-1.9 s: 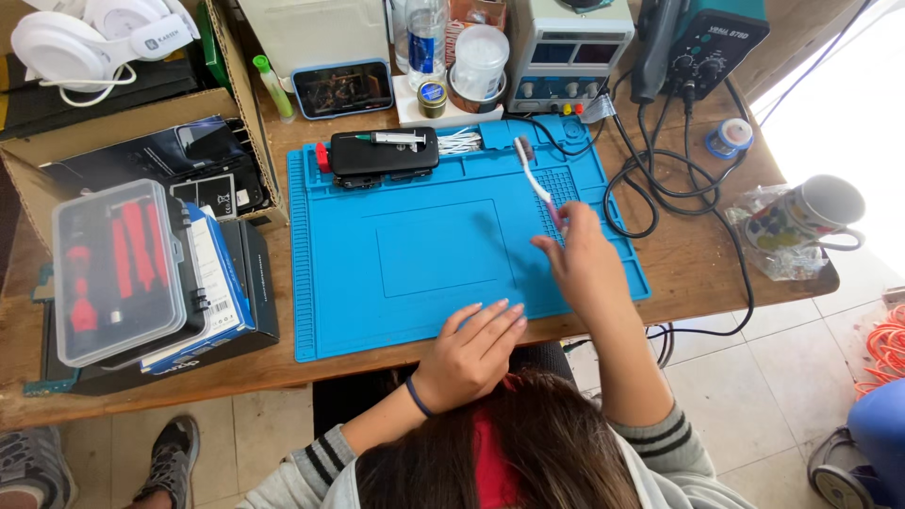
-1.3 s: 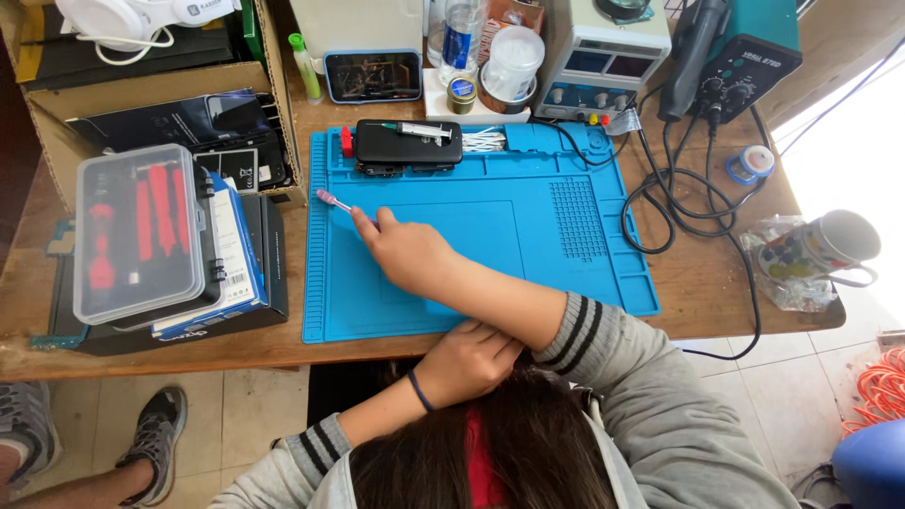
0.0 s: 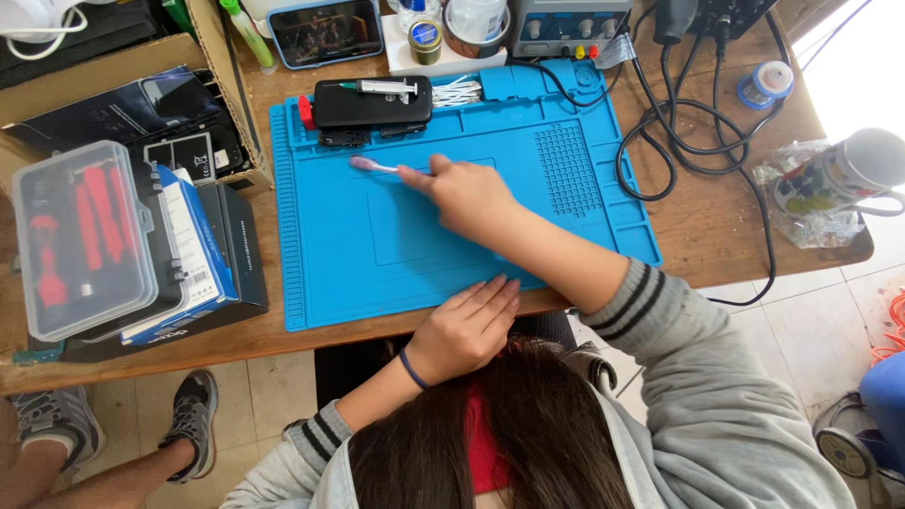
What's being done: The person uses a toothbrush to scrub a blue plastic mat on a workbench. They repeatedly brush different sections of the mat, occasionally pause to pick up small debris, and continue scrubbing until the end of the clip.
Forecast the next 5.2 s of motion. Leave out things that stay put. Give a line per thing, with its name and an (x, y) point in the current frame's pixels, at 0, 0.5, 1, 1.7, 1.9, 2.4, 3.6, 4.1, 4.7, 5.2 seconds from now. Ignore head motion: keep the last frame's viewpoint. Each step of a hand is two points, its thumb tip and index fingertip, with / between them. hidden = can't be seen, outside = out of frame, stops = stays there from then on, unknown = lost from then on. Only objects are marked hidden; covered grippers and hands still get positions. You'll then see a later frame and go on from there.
pink and white toothbrush: (399, 173) (496, 154) (518, 157) (456, 148) (521, 137) (482, 145) (556, 130) (553, 136) (556, 138) (586, 136)
right hand: (446, 194)/(403, 172) (548, 186)/(500, 157) (570, 197)/(522, 158) (512, 152)/(470, 150) (581, 149)/(538, 140) (533, 151)/(493, 149) (592, 155)/(562, 135) (578, 160)/(559, 145) (581, 165)/(559, 147) (611, 166)/(591, 141)

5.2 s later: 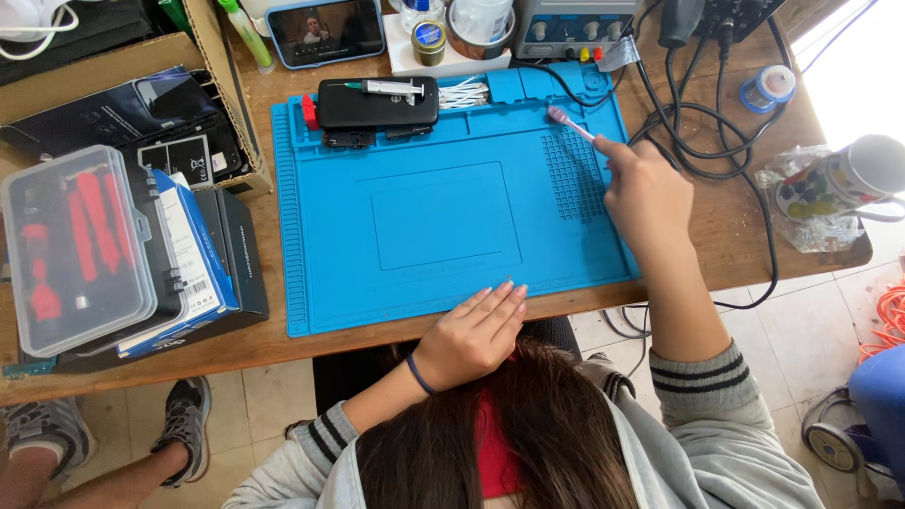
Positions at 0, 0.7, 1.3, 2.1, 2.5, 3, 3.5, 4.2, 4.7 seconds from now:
pink and white toothbrush: (594, 140) (588, 138) (607, 133) (620, 140) (616, 138) (633, 131) (634, 134) (667, 124) (648, 130)
right hand: (619, 170)/(599, 145) (613, 154)/(592, 138) (629, 159)/(611, 140) (642, 165)/(625, 151) (633, 165)/(622, 155) (655, 146)/(641, 137) (656, 144)/(643, 132) (688, 155)/(670, 130) (668, 152)/(655, 137)

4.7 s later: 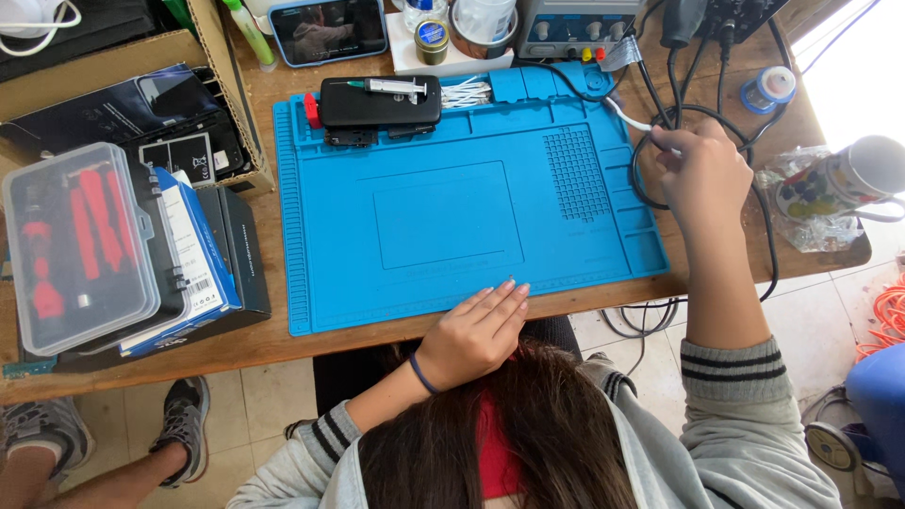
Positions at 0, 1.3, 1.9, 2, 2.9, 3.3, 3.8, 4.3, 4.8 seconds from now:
pink and white toothbrush: (648, 129) (689, 149) (711, 199) (670, 206) (686, 192) (671, 202) (661, 204) (674, 207) (676, 193)
right hand: (668, 151)/(654, 136) (709, 174)/(702, 160) (731, 227)/(724, 209) (696, 235)/(684, 214) (702, 220)/(701, 206) (693, 228)/(684, 211) (685, 232)/(676, 211) (697, 231)/(685, 220) (697, 222)/(688, 207)

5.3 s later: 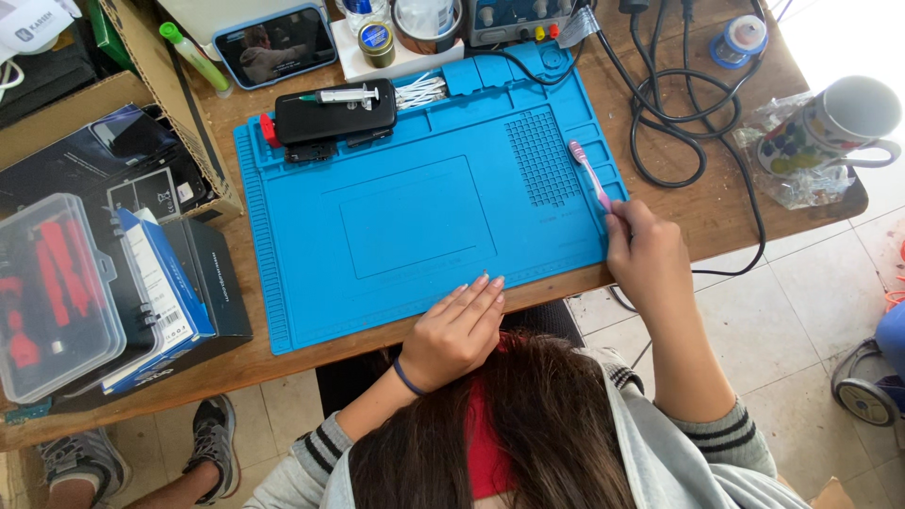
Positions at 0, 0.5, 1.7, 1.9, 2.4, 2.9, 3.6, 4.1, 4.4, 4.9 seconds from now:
pink and white toothbrush: (600, 192) (647, 201) (683, 206) (658, 224) (692, 198) (664, 227) (657, 170) (560, 143) (545, 133) (547, 128)
left hand: (499, 316)/(507, 294) (496, 317)/(504, 297) (500, 316)/(506, 296) (502, 314)/(507, 297) (501, 313)/(506, 296) (502, 315)/(507, 296) (492, 302)/(492, 293) (418, 278)/(393, 188) (422, 269)/(391, 190) (420, 266)/(393, 187)
right hand: (612, 221)/(613, 214) (675, 223)/(672, 212) (706, 224)/(701, 211) (692, 247)/(675, 231) (708, 216)/(713, 211) (692, 243)/(687, 234) (682, 189)/(682, 174) (592, 148)/(566, 144) (574, 138)/(554, 130) (574, 135)/(556, 129)

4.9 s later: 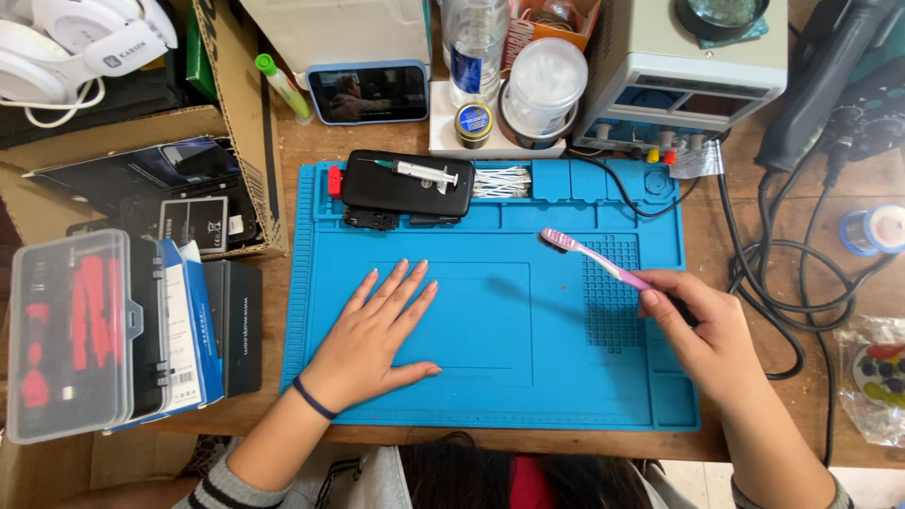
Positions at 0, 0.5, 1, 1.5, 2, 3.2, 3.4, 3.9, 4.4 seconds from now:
pink and white toothbrush: (622, 274) (636, 293) (632, 294) (635, 288) (659, 258) (636, 267) (639, 278) (645, 273) (606, 302)
left hand: (441, 369)/(438, 283) (443, 366)/(442, 282) (443, 366)/(444, 283) (443, 366)/(444, 283) (442, 370)/(431, 276) (392, 364)/(383, 352) (396, 368)/(385, 358) (403, 375)/(390, 365) (404, 380)/(393, 369)
right hand: (649, 297)/(632, 277) (667, 317)/(646, 300) (663, 317)/(641, 298) (664, 311)/(645, 291) (683, 287)/(669, 260) (657, 281)/(641, 267) (662, 289)/(642, 279) (664, 287)/(648, 271) (623, 314)/(606, 300)

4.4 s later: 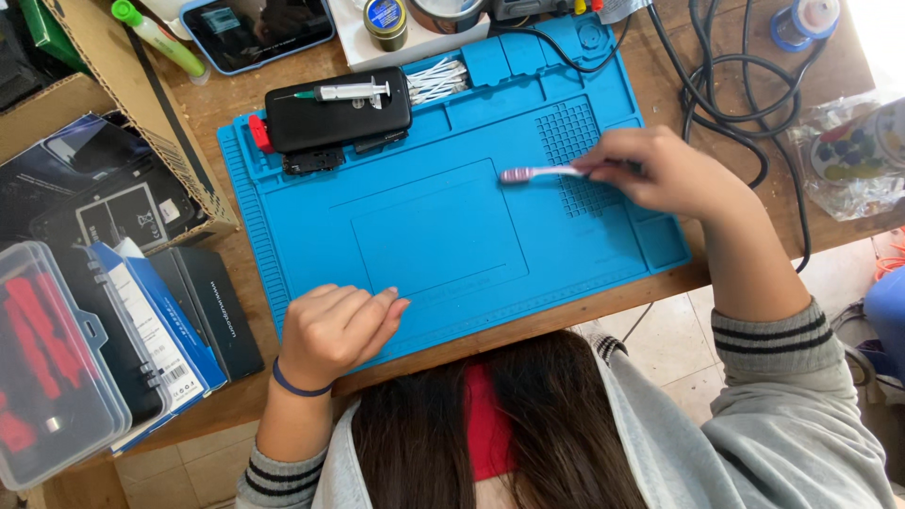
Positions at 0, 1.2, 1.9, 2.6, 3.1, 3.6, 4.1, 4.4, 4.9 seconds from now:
pink and white toothbrush: (577, 171) (546, 242) (474, 180) (504, 125) (511, 115) (513, 116) (515, 119) stops
left hand: (406, 305)/(392, 299) (396, 301)/(389, 301) (367, 303)/(369, 287) (446, 255)/(411, 199) (392, 216)/(384, 206) (404, 223)/(400, 221) (381, 219)/(377, 220) (373, 211)/(368, 212) (374, 214)/(366, 215)
right hand: (596, 177)/(577, 169) (573, 233)/(537, 246) (506, 203)/(473, 187) (455, 190)/(452, 189) (451, 182)/(464, 175) (450, 177)/(455, 178) (466, 146)/(462, 175) (454, 171)/(456, 167) (463, 171)/(466, 187)

